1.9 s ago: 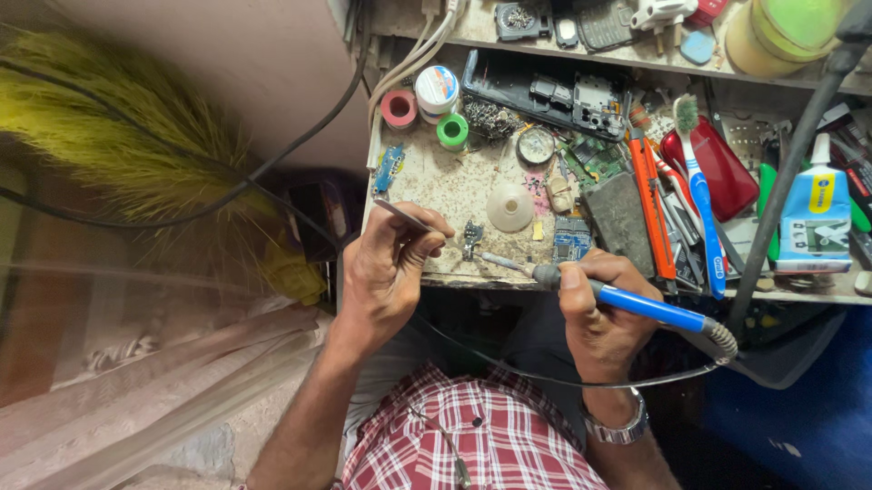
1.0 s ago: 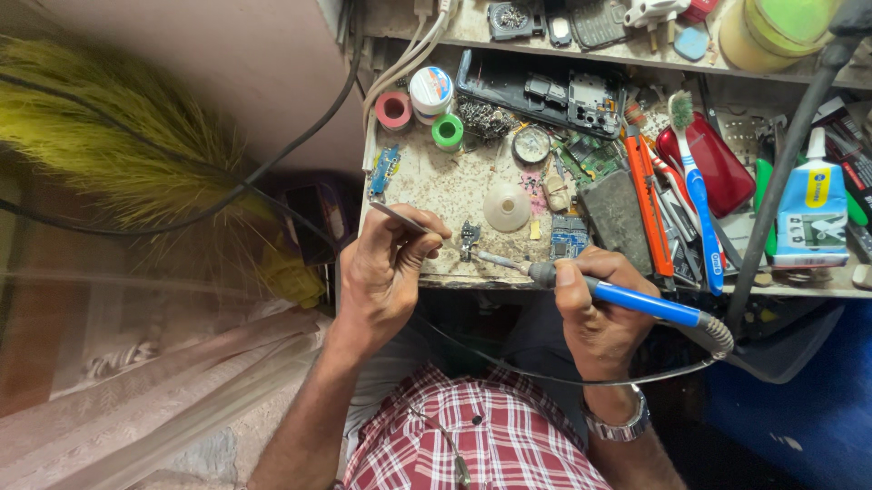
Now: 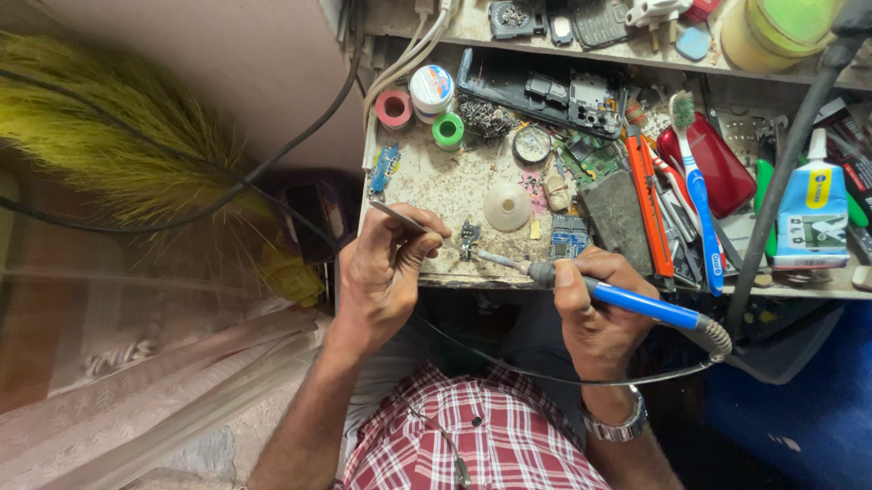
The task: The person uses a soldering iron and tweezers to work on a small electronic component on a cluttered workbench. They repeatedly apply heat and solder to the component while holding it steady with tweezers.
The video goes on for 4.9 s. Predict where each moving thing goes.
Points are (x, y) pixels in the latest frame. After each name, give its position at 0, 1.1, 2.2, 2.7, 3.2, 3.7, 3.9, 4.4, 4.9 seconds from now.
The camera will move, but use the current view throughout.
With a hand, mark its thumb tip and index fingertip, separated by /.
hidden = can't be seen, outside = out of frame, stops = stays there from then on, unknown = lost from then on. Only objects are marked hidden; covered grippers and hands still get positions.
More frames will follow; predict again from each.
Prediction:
blue-handled soldering iron: (609, 294) (611, 297) (610, 297) (612, 297) (611, 297) (611, 297) (609, 296) (609, 295) (627, 299)
right hand: (561, 265)/(570, 272) (563, 266)/(571, 277) (563, 267)/(572, 276) (565, 265)/(572, 275) (564, 267)/(572, 277) (564, 266)/(573, 277) (561, 267)/(572, 277) (563, 267)/(572, 276) (586, 272)/(588, 267)

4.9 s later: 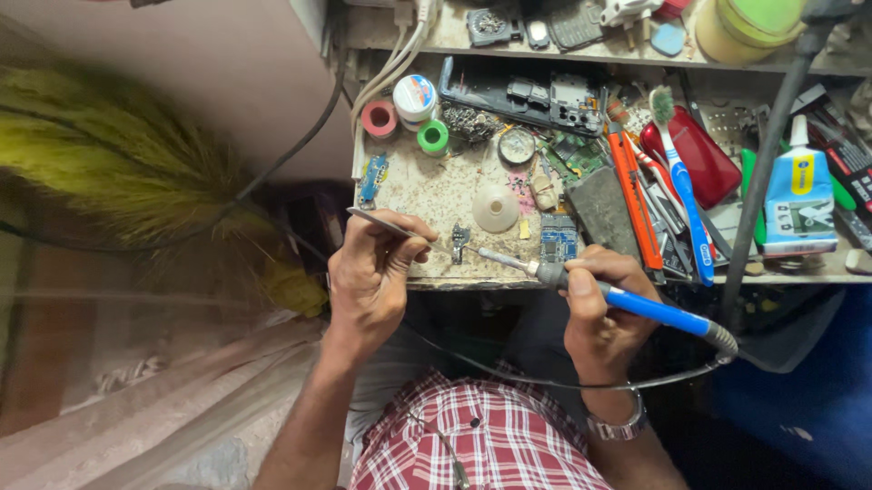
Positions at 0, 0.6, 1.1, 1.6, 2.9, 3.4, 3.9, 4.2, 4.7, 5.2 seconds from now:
blue-handled soldering iron: (617, 298) (572, 375) (654, 353) (621, 306) (626, 221) (580, 334) (553, 339) (542, 343) (532, 356) (647, 322)
metal tweezers: (395, 230) (381, 228) (543, 281) (566, 262) (579, 180) (523, 281) (506, 278) (504, 282) (500, 290) (596, 247)
left hand: (420, 237)/(409, 225) (415, 236)/(406, 218) (508, 293)/(544, 271) (539, 273)/(563, 248) (485, 179)/(496, 152) (428, 261)/(449, 235) (441, 258)/(456, 234) (442, 258)/(455, 233) (452, 257)/(456, 232) (460, 250)/(464, 222)
right hand: (576, 272)/(578, 268) (537, 347)/(547, 333) (589, 309)/(622, 299) (572, 277)/(599, 269) (592, 194)/(608, 181) (545, 307)/(563, 302) (522, 313)/(536, 306) (512, 317)/(519, 312) (508, 332)/(507, 328) (602, 277)/(641, 283)

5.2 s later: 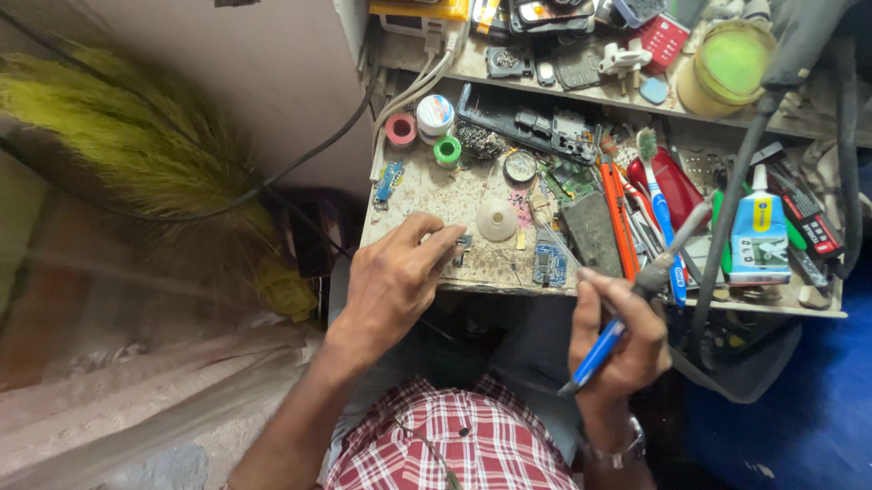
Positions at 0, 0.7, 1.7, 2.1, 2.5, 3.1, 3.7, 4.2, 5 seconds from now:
blue-handled soldering iron: (620, 324) (626, 278) (486, 254) (500, 288) (532, 301) (524, 333) (528, 342) (526, 337) (530, 334)
metal tweezers: (578, 261) (601, 223) (594, 237) stops
round whitish solder wick spool: (496, 219) hidden (380, 279) (423, 302) hidden hidden hidden hidden (412, 271)
left hand: (458, 254)/(464, 230) (531, 211)/(523, 207) (402, 266)/(391, 258) (441, 297)/(434, 284) (437, 266)/(430, 265) (438, 263)/(428, 270) (437, 263)/(426, 274) (437, 263)/(425, 268) (428, 260)/(421, 251)
right hand: (582, 284)/(614, 288) (605, 248)/(620, 240) (464, 249)/(465, 235) (459, 287)/(478, 265) (496, 288)/(511, 261) (495, 310)/(512, 294) (497, 316)/(505, 304) (495, 311)/(506, 300) (500, 307)/(509, 296)

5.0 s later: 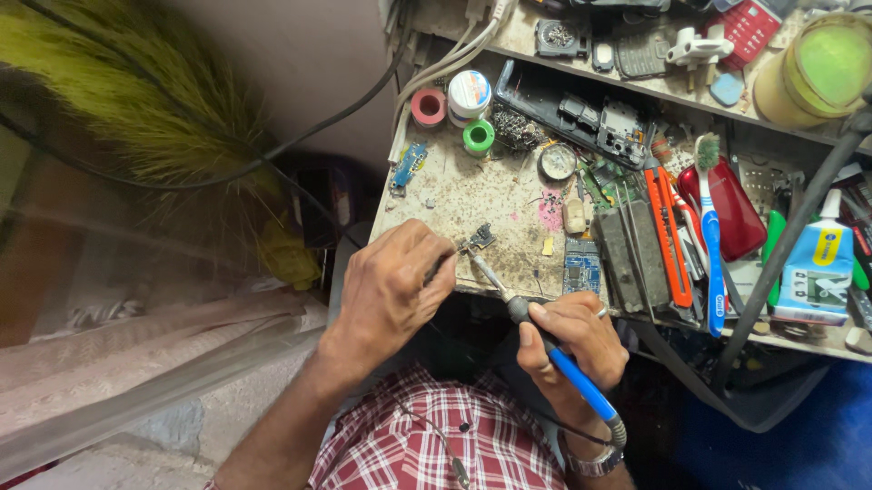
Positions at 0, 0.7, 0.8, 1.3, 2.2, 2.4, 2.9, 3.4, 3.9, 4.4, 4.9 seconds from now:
blue-handled soldering iron: (556, 354) (549, 361) (545, 361) (547, 355) (550, 358) (560, 359) (581, 360) (576, 356) (568, 355) (561, 356) (560, 355)
round whitish solder wick spool: (433, 269) (434, 271) (432, 271) (434, 269) (438, 271) (438, 273) (414, 253) (435, 268) (453, 275) (452, 276) (447, 271)
left hand: (453, 261)/(447, 252) (455, 263)/(444, 255) (455, 263)/(445, 256) (457, 262)/(449, 254) (458, 264)/(454, 252) (456, 266)/(455, 256) (450, 241)/(444, 232) (461, 253)/(452, 251) (469, 259)/(456, 264) (469, 258)/(456, 263) (462, 260)/(461, 232)
right hand: (525, 320)/(537, 310) (516, 324)/(530, 316) (514, 326)/(527, 320) (518, 322)/(530, 316) (515, 325)/(529, 314) (523, 328)/(538, 314) (546, 324)/(558, 314) (541, 322)/(554, 313) (533, 322)/(546, 312) (526, 320)/(539, 311) (526, 320)/(538, 312)

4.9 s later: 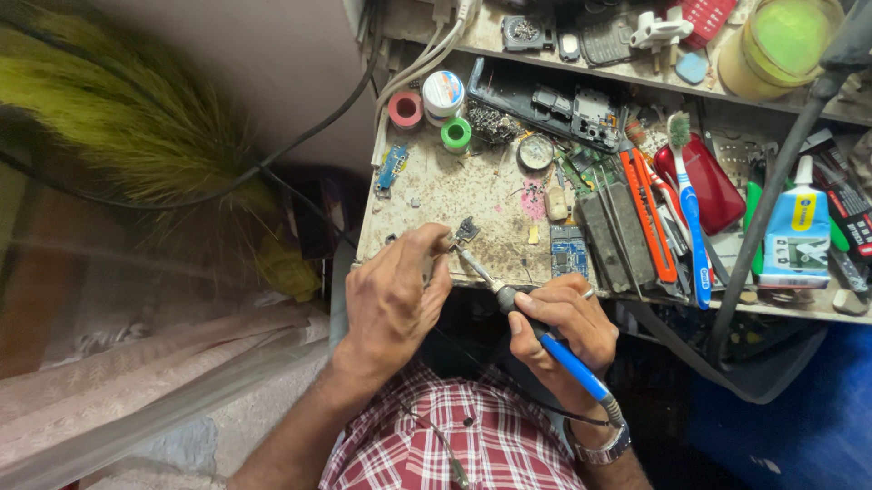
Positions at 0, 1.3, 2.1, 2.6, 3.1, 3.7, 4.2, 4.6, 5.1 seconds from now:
blue-handled soldering iron: (548, 342) (530, 336) (531, 342) (529, 340) (527, 342) (522, 341) (521, 341) (525, 342) (538, 344)
round whitish solder wick spool: (429, 268) (408, 264) (408, 265) (407, 265) (398, 265) (385, 263) (386, 263) (390, 263) (414, 271)
left hand: (444, 257)/(439, 229) (438, 250)/(431, 242) (435, 251)/(432, 238) (434, 252)/(430, 240) (424, 251)/(421, 242) (409, 254)/(407, 244) (410, 252)/(408, 243) (413, 252)/(411, 245) (436, 256)/(432, 247)
right hand: (512, 310)/(523, 301) (499, 317)/(509, 299) (500, 317)/(508, 300) (499, 317)/(506, 301) (505, 325)/(505, 307) (498, 324)/(499, 311) (497, 324)/(498, 311) (501, 325)/(499, 310) (506, 319)/(511, 306)

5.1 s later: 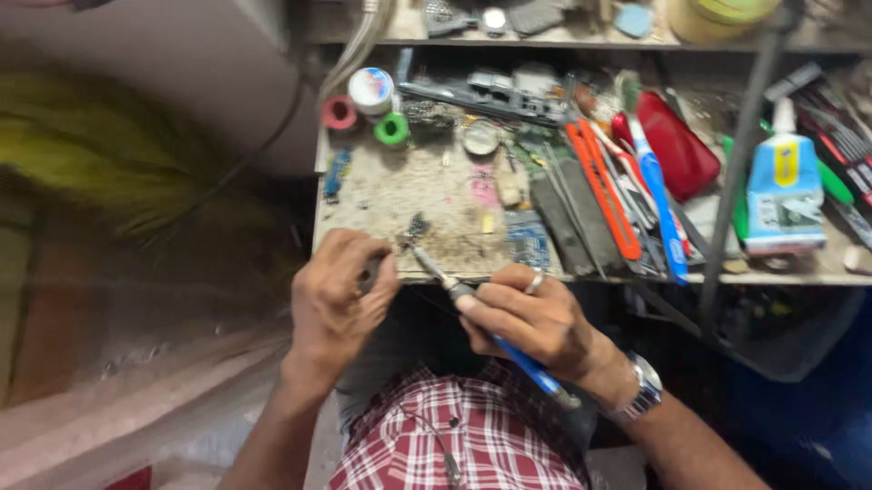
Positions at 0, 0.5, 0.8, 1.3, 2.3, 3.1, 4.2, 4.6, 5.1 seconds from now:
blue-handled soldering iron: (499, 338) (505, 332) (508, 334) (500, 328) (491, 326) (493, 327) (487, 338) (518, 340) (526, 328)
round whitish solder wick spool: (368, 274) (357, 276) (359, 275) (365, 273) (362, 274) (351, 281) (354, 277) (349, 280) (348, 269)
left hand: (389, 256)/(384, 247) (382, 263)/(371, 254) (381, 257)/(371, 253) (384, 260)/(373, 254) (378, 261)/(369, 243) (375, 261)/(367, 231) (372, 265)/(359, 215) (373, 264)/(346, 209) (371, 242)/(342, 196)
right hand: (466, 314)/(465, 301) (470, 309)/(474, 296) (471, 306)/(478, 292) (462, 304)/(468, 290) (459, 304)/(459, 292) (458, 303)/(456, 290) (455, 310)/(449, 304) (476, 312)/(479, 300) (484, 305)/(492, 284)

